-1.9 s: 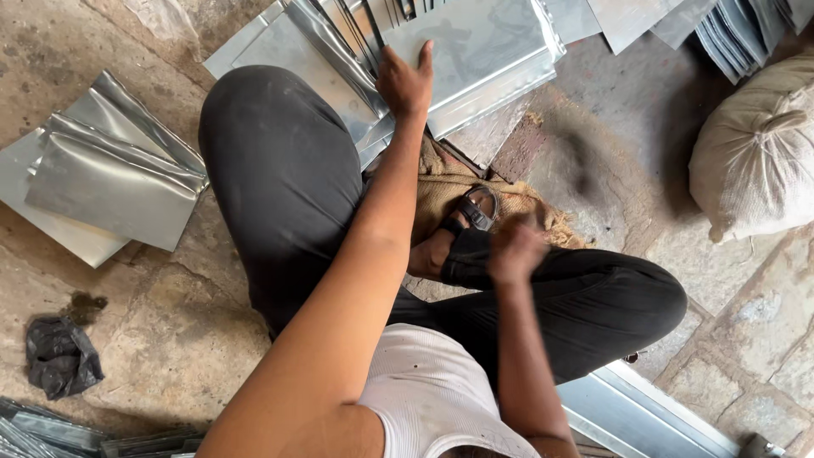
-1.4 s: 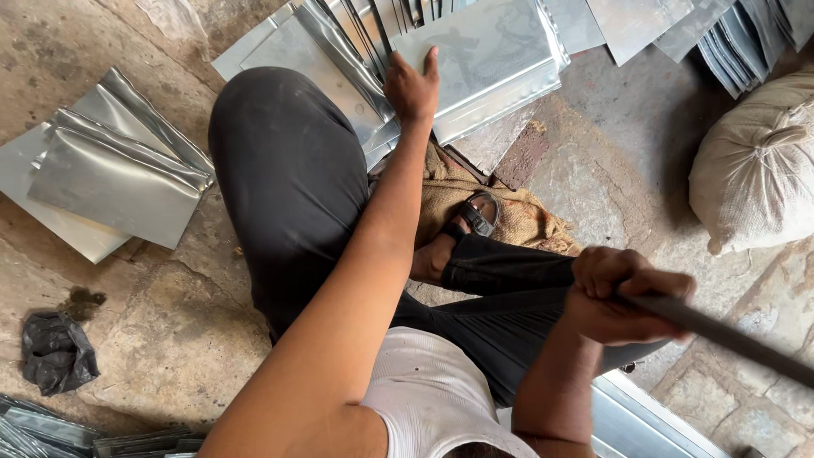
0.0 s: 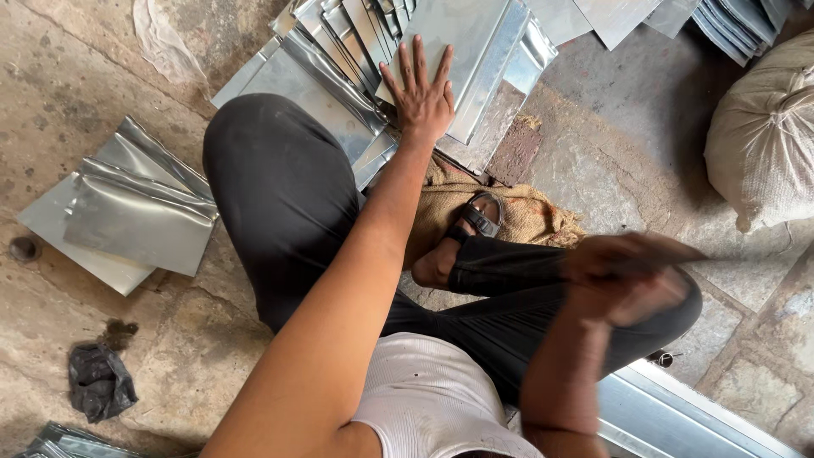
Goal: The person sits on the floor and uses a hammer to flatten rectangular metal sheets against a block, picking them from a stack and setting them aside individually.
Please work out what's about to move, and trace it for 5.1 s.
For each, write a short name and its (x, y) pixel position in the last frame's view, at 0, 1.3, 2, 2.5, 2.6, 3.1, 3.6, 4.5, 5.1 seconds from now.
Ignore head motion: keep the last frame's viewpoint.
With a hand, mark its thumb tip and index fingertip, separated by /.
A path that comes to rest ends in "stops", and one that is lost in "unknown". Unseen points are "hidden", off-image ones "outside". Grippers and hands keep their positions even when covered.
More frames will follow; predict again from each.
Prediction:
hammer: (719, 260) (656, 172) (556, 137) (540, 130) (510, 135) (498, 134) (499, 150) (527, 142) (521, 140)
rectangular metal sheet with folded edge: (458, 61) (465, 56) (460, 53) (457, 60) (456, 55) (457, 55) (454, 53) (446, 48) (447, 57)
left hand: (448, 85)/(446, 47) (453, 78)/(450, 42) (452, 77)/(448, 39) (452, 79)/(449, 41) (454, 78)/(449, 41) (455, 82)/(450, 46) (447, 79)/(443, 42) (445, 91)/(442, 53) (462, 173)/(442, 95)
right hand: (643, 284)/(607, 260) (595, 234)/(561, 231) (529, 180)/(513, 190) (524, 170)/(511, 187) (516, 169)/(504, 188) (506, 172)/(492, 193) (501, 184)/(493, 203) (522, 173)/(503, 193) (521, 168)/(501, 190)

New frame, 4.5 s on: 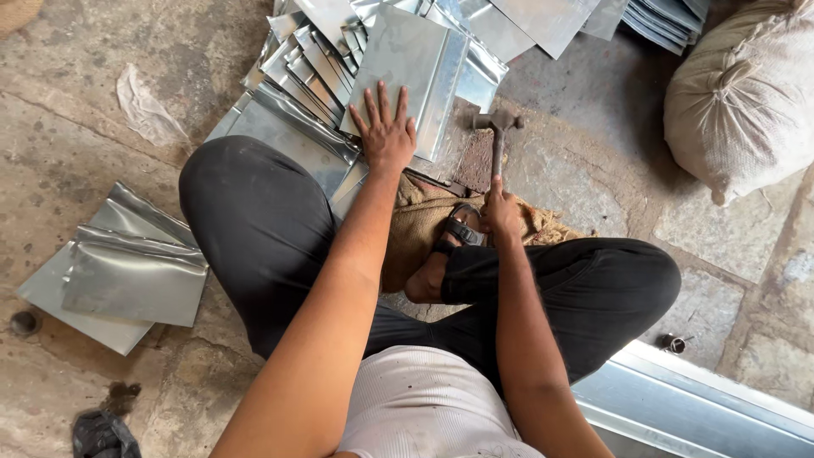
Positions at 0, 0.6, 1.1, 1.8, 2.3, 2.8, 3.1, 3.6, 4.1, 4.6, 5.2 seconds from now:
hammer: (497, 150) (492, 149) (490, 154) (470, 169) (497, 157) (498, 158) (500, 156) (502, 152) (506, 154) (546, 125) (520, 149)
rectangular metal sheet with folded edge: (404, 80) (405, 87) (410, 114) (435, 105) (418, 98) (413, 102) (407, 102) (401, 95) (410, 88) (413, 88) (419, 77)
left hand: (411, 117)/(402, 85) (439, 187)/(408, 120) (377, 121)/(355, 116) (414, 128)/(429, 115) (409, 155)/(420, 132) (356, 132)/(330, 158) (344, 128)/(350, 142) (383, 105)/(346, 116) (389, 91)/(353, 87) (391, 101)/(355, 68) (411, 115)/(394, 64)
right hand: (498, 179)/(486, 202) (497, 175)/(483, 199) (492, 178)/(476, 202) (469, 184)/(464, 190) (502, 177)/(482, 188) (499, 180)/(479, 196) (498, 179)/(480, 196) (492, 180)/(482, 193) (495, 176)/(491, 183) (522, 173)/(517, 171) (515, 177)/(498, 188)

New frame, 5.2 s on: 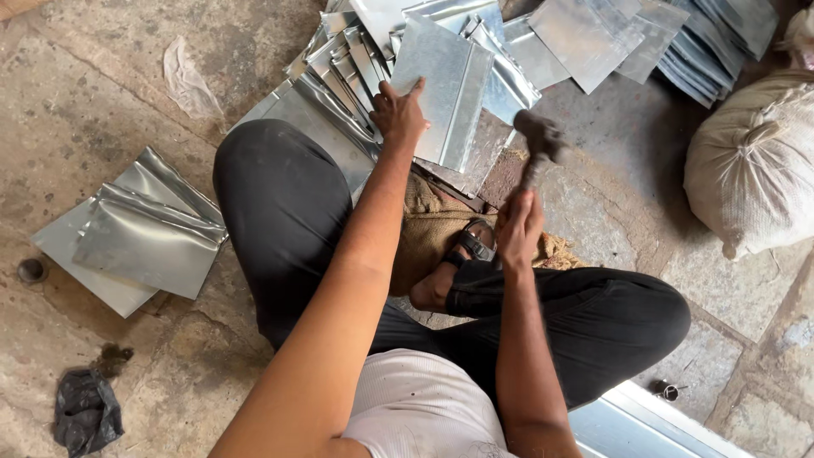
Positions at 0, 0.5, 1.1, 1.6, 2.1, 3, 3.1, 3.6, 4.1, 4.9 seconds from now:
hammer: (532, 168) (511, 170) (505, 156) (499, 155) (524, 141) (519, 132) (523, 132) (498, 182) (513, 179) (595, 142)
rectangular metal sheet with folded edge: (440, 93) (443, 94) (443, 101) (440, 119) (442, 130) (436, 148) (439, 145) (444, 106) (437, 96) (446, 99)
left hand: (429, 128)/(418, 78) (428, 124)/(423, 83) (429, 134)/(424, 93) (429, 153)/(424, 110) (431, 166)/(424, 123) (418, 182)/(419, 138) (418, 180)/(420, 136) (430, 140)/(409, 92) (421, 118)/(410, 95) (419, 127)/(413, 93)
right hand: (524, 195)/(506, 205) (501, 187)/(490, 200) (502, 182)/(491, 202) (503, 169)/(496, 188) (514, 163)/(504, 183) (519, 147)/(505, 174) (518, 146)/(504, 168) (499, 193)/(493, 207) (514, 201)/(500, 221) (558, 186)/(541, 194)

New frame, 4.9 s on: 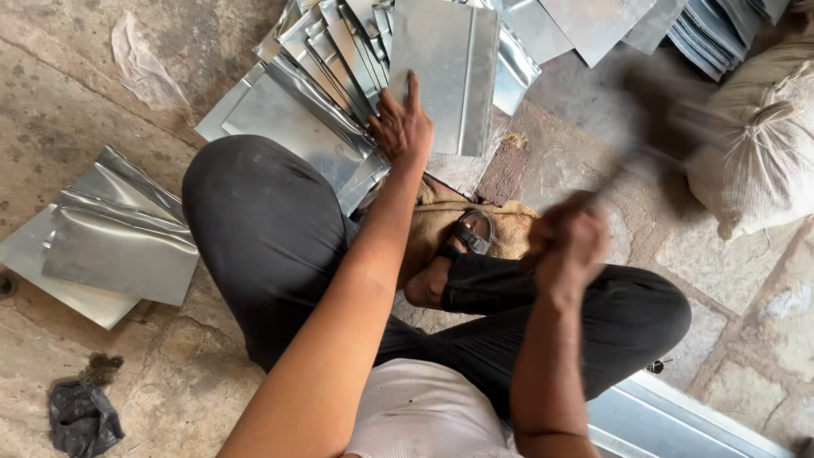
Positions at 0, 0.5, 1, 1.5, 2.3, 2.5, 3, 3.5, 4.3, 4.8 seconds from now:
hammer: (623, 165) (516, 156) (490, 158) (639, 231) (479, 173) (561, 151) (522, 145) (474, 153) (515, 162) (506, 165)
right hand: (578, 212)/(556, 214) (507, 187)/(497, 207) (493, 191)/(485, 204) (572, 222)/(540, 220) (488, 199)/(477, 218) (543, 201)/(525, 221) (518, 194)/(501, 211) (486, 183)/(476, 200) (502, 196)/(486, 210) (501, 197)/(485, 216)

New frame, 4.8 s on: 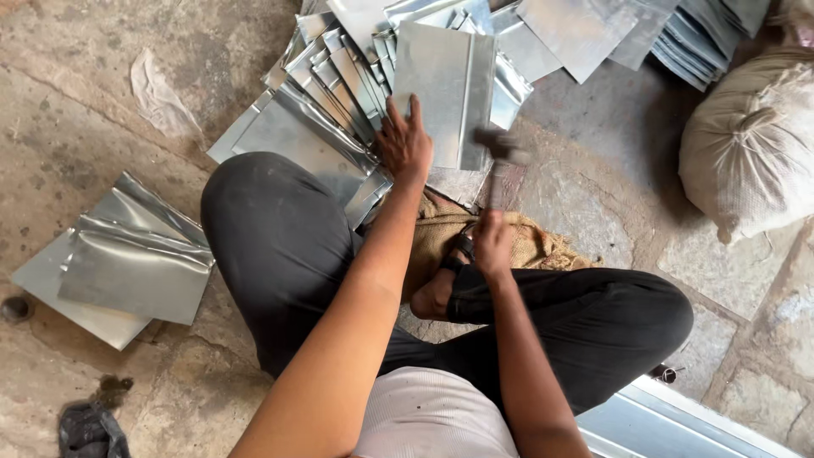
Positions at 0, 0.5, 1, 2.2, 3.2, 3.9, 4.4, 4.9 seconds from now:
hammer: (497, 181) (524, 194) (523, 192) (522, 181) (477, 190) (612, 202) (499, 194) (470, 199)
rectangular metal sheet with folded edge: (443, 95) (435, 105) (436, 149) (445, 112) (444, 111) (453, 104) (456, 114) (456, 107)
left hand: (414, 138)/(411, 99) (425, 122)/(391, 89) (400, 145)/(390, 96) (442, 138)/(379, 104) (419, 106)/(390, 93) (418, 100)/(405, 97) (415, 100)/(401, 92) (419, 102)/(409, 100)
right hand: (494, 211)/(480, 230) (513, 211)/(503, 224) (515, 216)/(499, 230) (506, 200)/(497, 214) (479, 217)/(475, 230) (554, 256)/(533, 258) (494, 228)/(485, 240) (489, 229)/(487, 234)

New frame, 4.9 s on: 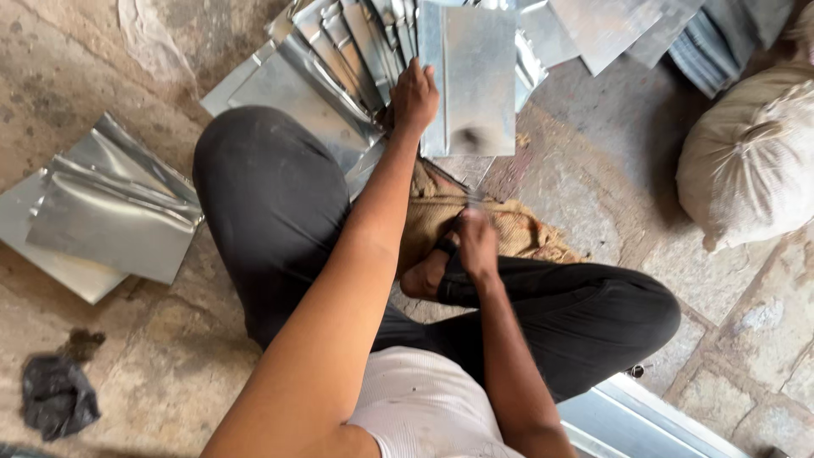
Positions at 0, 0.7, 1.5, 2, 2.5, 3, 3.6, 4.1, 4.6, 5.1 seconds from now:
hammer: (473, 178) (475, 166) (536, 138) (470, 158) (497, 177) (603, 207) (547, 207) (565, 201) (501, 187) (473, 169)
right hand: (490, 211)/(486, 216) (488, 205)/(476, 221) (527, 195)/(512, 219) (482, 195)/(475, 203) (491, 214)/(483, 221) (520, 229)/(505, 218) (498, 235)/(492, 245) (520, 232)/(499, 244) (488, 226)/(475, 233) (482, 199)/(469, 213)

